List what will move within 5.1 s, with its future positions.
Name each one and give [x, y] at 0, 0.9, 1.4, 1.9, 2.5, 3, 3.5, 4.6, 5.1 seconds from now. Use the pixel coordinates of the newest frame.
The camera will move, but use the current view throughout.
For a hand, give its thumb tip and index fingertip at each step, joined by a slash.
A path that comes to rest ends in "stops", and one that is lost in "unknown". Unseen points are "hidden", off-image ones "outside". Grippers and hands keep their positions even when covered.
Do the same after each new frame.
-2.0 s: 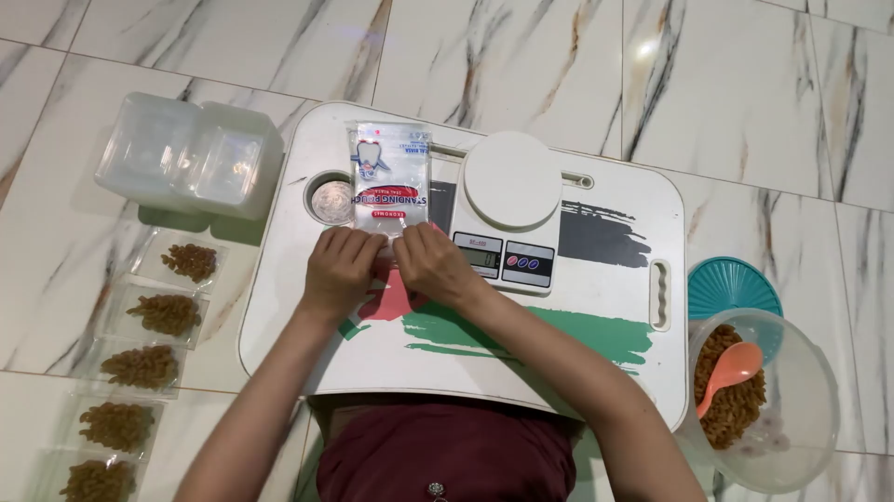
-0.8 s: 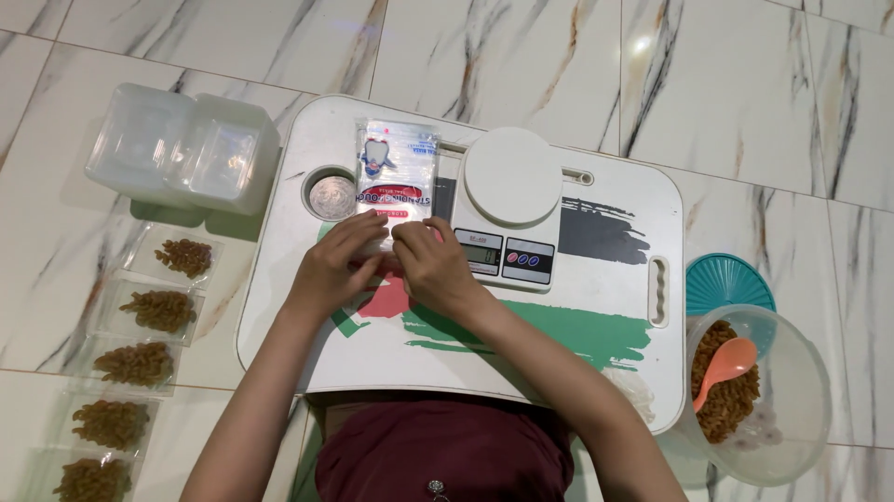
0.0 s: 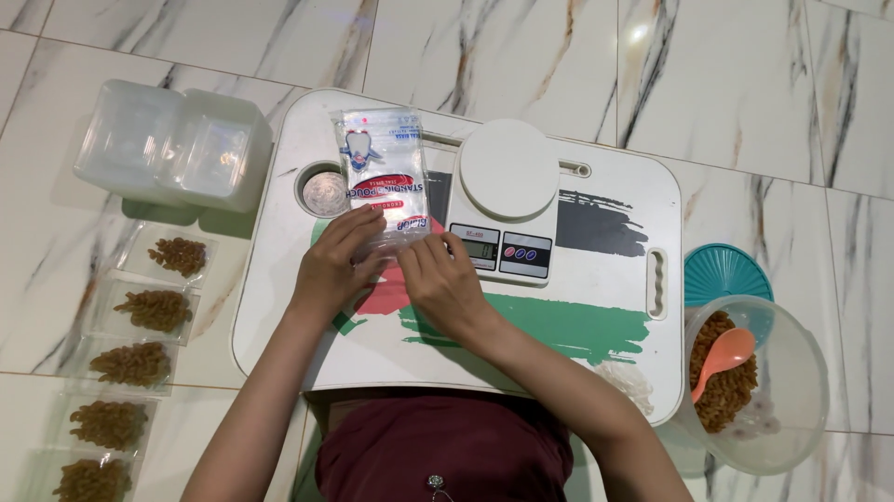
clear plastic zip pouch: hidden [551, 180] [544, 188] [544, 183] [552, 186] [550, 186] [557, 190] [509, 174] [510, 182]
left hand: [384, 251]/[384, 224] [280, 335]/[310, 371] unknown
right hand: [408, 250]/[407, 255] [603, 204]/[612, 191] [595, 216]/[597, 207] [598, 211]/[598, 203] [603, 211]/[602, 205] [603, 212]/[603, 205] [610, 218]/[607, 212] [519, 232]/[523, 224] [522, 231]/[525, 235]

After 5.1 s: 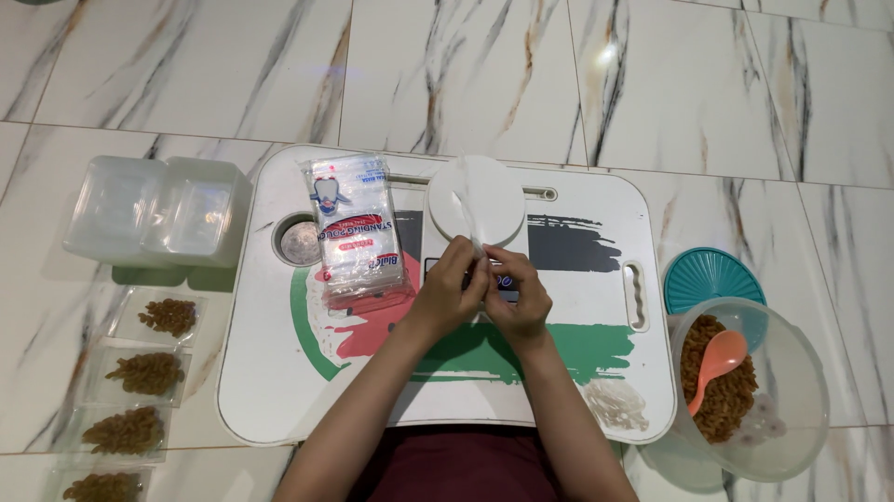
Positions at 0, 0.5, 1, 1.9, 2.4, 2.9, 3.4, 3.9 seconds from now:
clear plastic zip pouch: [471, 212] [471, 224] [454, 224] [470, 255] [473, 257] [472, 240] stops
left hand: [487, 258]/[484, 265] [485, 265]/[481, 272] [491, 265]/[479, 275] [414, 228]/[421, 223] [427, 244]/[420, 228] [428, 222]/[423, 217] [422, 216]/[419, 212] [433, 221]/[424, 214]
right hand: [487, 257]/[490, 261] [488, 255]/[480, 244] [490, 256]/[477, 240] [502, 277]/[489, 246] [506, 274]/[494, 241] [498, 272]/[495, 236] stops

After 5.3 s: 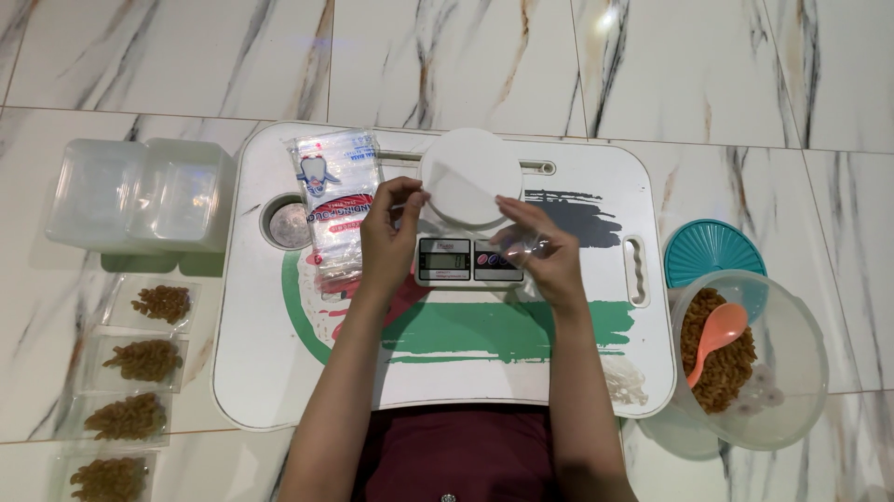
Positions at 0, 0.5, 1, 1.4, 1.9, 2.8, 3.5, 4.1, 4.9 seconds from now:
clear plastic zip pouch: [478, 215] [479, 213] [487, 206] [486, 213] [482, 203] [481, 204] [483, 243] [461, 233] [437, 225]
left hand: [422, 194]/[424, 191] [427, 202]/[427, 201] [433, 206]/[426, 196] [431, 206]/[433, 204] [422, 198]/[424, 193] [424, 202]/[420, 200] [503, 234]/[526, 216] [477, 230]/[502, 198] [461, 229]/[441, 189]
right hand: [497, 253]/[500, 207] [501, 252]/[504, 203] [536, 217]/[501, 214] [540, 223]/[505, 221] [511, 244]/[511, 213] [520, 244]/[515, 206] [480, 250]/[492, 251] [610, 254]/[600, 246] [708, 363]/[714, 356]

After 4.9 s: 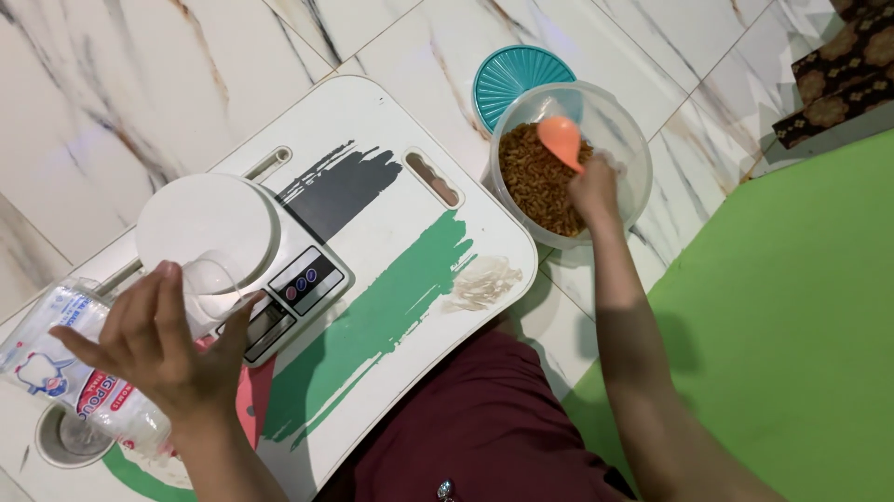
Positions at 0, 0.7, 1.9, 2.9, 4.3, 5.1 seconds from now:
orange plastic spoon: [563, 142] [548, 153] [565, 154] [567, 164] [559, 162] [230, 268]
left hand: [247, 273]/[176, 264] [265, 281]/[171, 261] [273, 277]/[177, 256] [259, 294]/[169, 257] [265, 301]/[178, 259] [283, 298]/[192, 252]
right hand: [579, 182]/[581, 171] [558, 177]/[557, 193] [597, 178]/[597, 203] [606, 186]/[615, 216] [606, 186]/[616, 213] [306, 193]/[350, 205]

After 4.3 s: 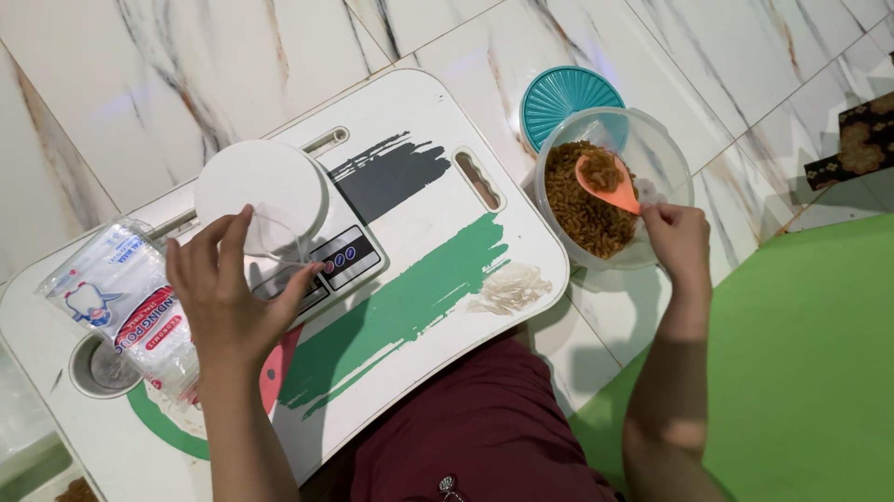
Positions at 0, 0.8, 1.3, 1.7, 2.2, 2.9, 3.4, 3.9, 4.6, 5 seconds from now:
clear plastic zip pouch: [277, 245] [289, 253] [293, 250] [277, 260] [267, 259] [277, 255] [277, 257] [282, 252] [272, 228] [259, 182]
orange plastic spoon: [606, 180] [276, 241] [244, 235] [629, 152] [577, 167] [591, 171] [569, 160] [308, 213] [303, 191] [436, 193]
left hand: [319, 265]/[250, 211] [335, 265]/[266, 206] [337, 262]/[266, 205] [331, 264]/[252, 210] [318, 264]/[251, 214] [331, 266]/[257, 211] [327, 266]/[253, 214] [329, 259]/[248, 206] [320, 235]/[238, 180] [338, 181]/[283, 109]
right hand: [648, 210]/[654, 237] [386, 166]/[423, 183] [381, 175]/[404, 189] [662, 173]/[660, 193] [597, 191]/[599, 213] [619, 195]/[615, 217] [615, 188]/[616, 206] [417, 202]/[413, 201] [421, 193]/[424, 190] [527, 194]/[540, 205]

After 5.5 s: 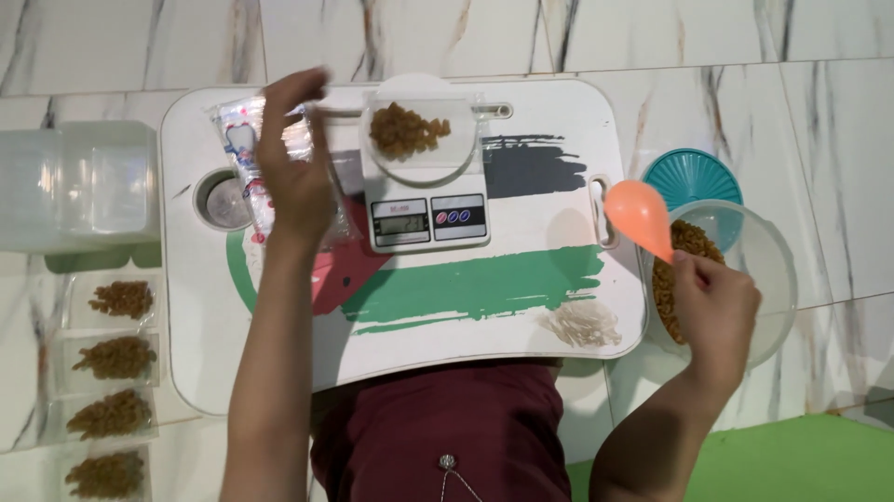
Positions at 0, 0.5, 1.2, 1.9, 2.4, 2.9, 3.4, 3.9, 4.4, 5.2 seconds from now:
clear plastic zip pouch: [422, 132] [422, 132] [422, 132] [440, 134] [437, 228] [427, 245] [445, 224] [471, 202] [451, 180] [441, 158]
orange plastic spoon: [640, 218] [659, 234] [694, 293] stops
left hand: [326, 112]/[326, 79] [140, 293]/[182, 274] [342, 172]/[334, 167] [393, 171]/[390, 170] [420, 197]/[418, 173] [419, 191]/[423, 201] [449, 220]/[447, 207] [456, 260]/[453, 211] [452, 231]/[442, 199] [443, 209]/[426, 196]
right hand: [683, 262]/[685, 266] [706, 278]/[705, 304] [597, 190]/[596, 188] [496, 127]/[496, 125] [468, 186]/[463, 188] [438, 201]/[433, 204] [474, 174]/[470, 177] [514, 148]/[508, 154] [483, 171]/[486, 126] [441, 190]/[448, 160]

